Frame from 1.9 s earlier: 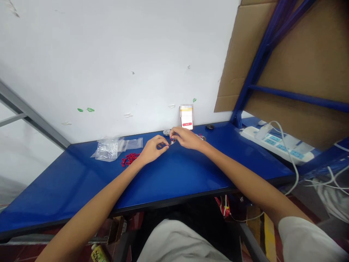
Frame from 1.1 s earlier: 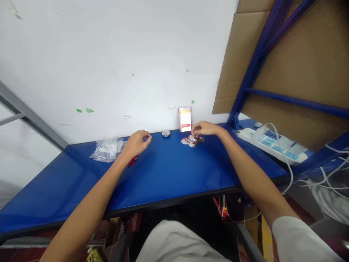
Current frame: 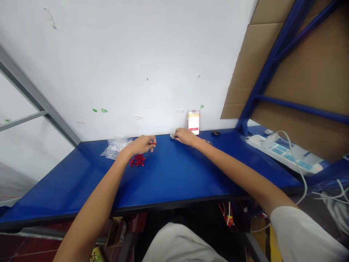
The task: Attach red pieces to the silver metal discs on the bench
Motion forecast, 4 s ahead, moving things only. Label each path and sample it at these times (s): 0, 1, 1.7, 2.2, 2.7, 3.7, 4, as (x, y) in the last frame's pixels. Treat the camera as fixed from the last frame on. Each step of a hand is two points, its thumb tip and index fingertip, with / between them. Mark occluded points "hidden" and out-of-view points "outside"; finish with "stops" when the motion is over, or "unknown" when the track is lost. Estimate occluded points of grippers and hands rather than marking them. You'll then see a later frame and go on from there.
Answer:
silver metal disc: (173, 135) (174, 135) (175, 139) (172, 142) (172, 141) (172, 143) (176, 145)
small red piece: (154, 146) (158, 141) (167, 140) (169, 141) (168, 142) (172, 144) (177, 143)
left hand: (156, 148)/(154, 147) (159, 142)/(161, 143) (168, 140)/(168, 138) (169, 142)/(170, 142) stops
right hand: (176, 139)/(174, 138) (175, 135)/(177, 134) (179, 143)/(175, 140) (174, 146)/(169, 140) (174, 145)/(171, 135) (174, 144)/(172, 144) (179, 142)/(177, 143)

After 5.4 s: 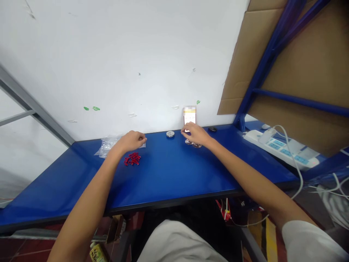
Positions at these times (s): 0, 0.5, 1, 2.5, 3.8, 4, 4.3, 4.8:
silver metal disc: (170, 134) (170, 133) (172, 132) (169, 142) (169, 140) (174, 142) (184, 137) (197, 139)
small red piece: hidden hidden (141, 145) (168, 142) (169, 141) (177, 142) (185, 136) hidden
left hand: (146, 141)/(144, 145) (137, 153)/(134, 153) (140, 148)/(140, 149) (171, 143)/(169, 143) (169, 141)/(168, 139) (166, 141)/(166, 137) (164, 140)/(164, 136) (156, 136)/(158, 134)
right hand: (183, 133)/(181, 133) (174, 135)/(174, 137) (177, 133)/(175, 132) (171, 144)/(169, 141) (173, 142)/(171, 142) (179, 139)/(177, 140) (186, 135)/(185, 136) (199, 138)/(197, 139)

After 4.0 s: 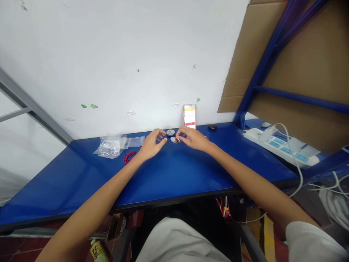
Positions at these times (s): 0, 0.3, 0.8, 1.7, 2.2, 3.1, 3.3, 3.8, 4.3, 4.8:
silver metal disc: (174, 140) (184, 135) (198, 137) hidden hidden hidden hidden hidden hidden hidden
silver metal disc: (170, 132) (170, 132) (170, 132) (170, 132) (170, 133) (171, 139) (168, 138) (170, 140) stops
small red piece: (177, 140) (185, 134) hidden hidden hidden hidden hidden hidden hidden hidden
small red piece: hidden hidden hidden hidden (141, 147) (162, 142) (162, 138) (160, 138) (164, 140) (165, 141)
left hand: (166, 139)/(166, 135) (163, 138)/(164, 134) (156, 135)/(158, 132) (138, 156)/(140, 154) (137, 151)/(140, 150) (164, 139)/(164, 137) (165, 137)/(164, 137) (163, 136)/(161, 139) (167, 140)/(167, 140) (166, 141)/(167, 141)
right hand: (179, 137)/(177, 138) (186, 133)/(186, 134) (199, 137)/(197, 137) (174, 135)/(171, 134) (171, 133)/(173, 134) (175, 143)/(170, 139) (171, 139)/(168, 138) (171, 140)/(170, 139) (170, 141)/(174, 138) (169, 141)/(170, 139)

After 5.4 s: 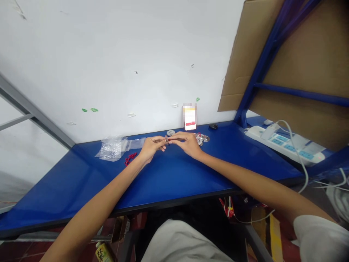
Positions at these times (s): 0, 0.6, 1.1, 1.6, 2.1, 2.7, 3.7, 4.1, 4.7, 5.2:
silver metal disc: (167, 140) (176, 143) (193, 126) (196, 133) hidden hidden hidden hidden hidden hidden
silver metal disc: (171, 132) (171, 132) (171, 132) (171, 132) (170, 133) (176, 128) (169, 141) stops
small red piece: (167, 141) (176, 145) (192, 128) hidden hidden hidden hidden hidden hidden hidden
small red piece: hidden hidden hidden hidden (144, 157) (154, 143) (166, 141) (165, 140) (167, 139) (169, 138)
left hand: (170, 141)/(169, 142) (172, 142)/(172, 135) (163, 140)/(165, 142) (156, 139)/(156, 142) (143, 160)/(143, 157) (153, 146)/(156, 143) (166, 142)/(166, 142) (166, 142)/(166, 143) (172, 142)/(172, 142) (173, 142)/(173, 143)
right hand: (170, 141)/(169, 140) (176, 141)/(176, 142) (193, 126)/(192, 127) (194, 131)/(196, 133) (175, 139)/(168, 134) (176, 131)/(173, 130) (170, 142)/(169, 141) (171, 142)/(165, 137) (170, 140)/(168, 139) (171, 140)/(169, 140)

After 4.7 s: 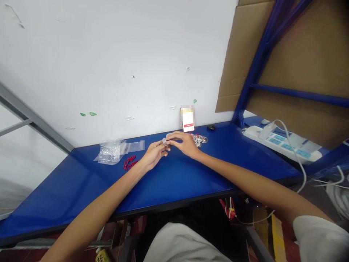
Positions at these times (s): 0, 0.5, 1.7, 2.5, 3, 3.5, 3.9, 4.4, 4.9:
silver metal disc: (165, 141) (165, 142) (192, 137) hidden hidden hidden hidden hidden hidden
silver metal disc: (170, 136) (170, 136) (170, 136) (170, 136) (169, 135) (172, 130) (171, 135) (168, 142) (166, 144)
small red piece: hidden hidden hidden hidden hidden (134, 159) (154, 140) (166, 144) (165, 145)
left hand: (170, 144)/(170, 144) (171, 144)/(171, 145) (158, 142)/(160, 140) (131, 160)/(131, 158) (135, 161)/(133, 159) (132, 160)/(133, 159) (155, 141)/(155, 141) (166, 144)/(167, 144) (166, 147)/(166, 147)
right hand: (167, 142)/(165, 141) (169, 143)/(167, 142) (190, 135)/(192, 136) (171, 139)/(171, 140) (172, 138)/(169, 138) (175, 132)/(171, 132) (175, 136)/(171, 138) (171, 144)/(166, 144) (171, 146)/(166, 145)

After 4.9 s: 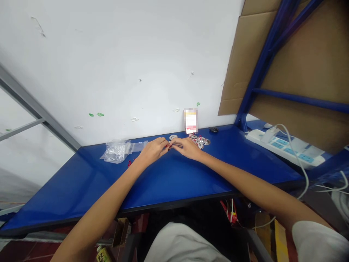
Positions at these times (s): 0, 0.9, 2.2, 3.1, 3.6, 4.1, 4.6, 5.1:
silver metal disc: (170, 145) (170, 144) (192, 137) hidden hidden hidden hidden hidden
silver metal disc: (173, 137) (173, 137) (173, 137) (173, 137) (174, 135) (173, 138) (171, 143) (171, 144)
small red piece: hidden hidden hidden hidden (135, 159) (147, 148) (168, 144) (167, 144)
left hand: (169, 148)/(169, 148) (171, 141)/(171, 143) (145, 151)/(145, 155) (135, 160)/(134, 157) (132, 161)/(133, 161) (147, 150)/(147, 150) (168, 144)/(170, 145) (168, 146)/(168, 146)
right hand: (174, 147)/(169, 146) (175, 143)/(173, 143) (189, 133)/(191, 135) (177, 143)/(173, 140) (177, 136)/(177, 136) (176, 140)/(175, 138) (175, 145)/(169, 144) (174, 146)/(169, 144)

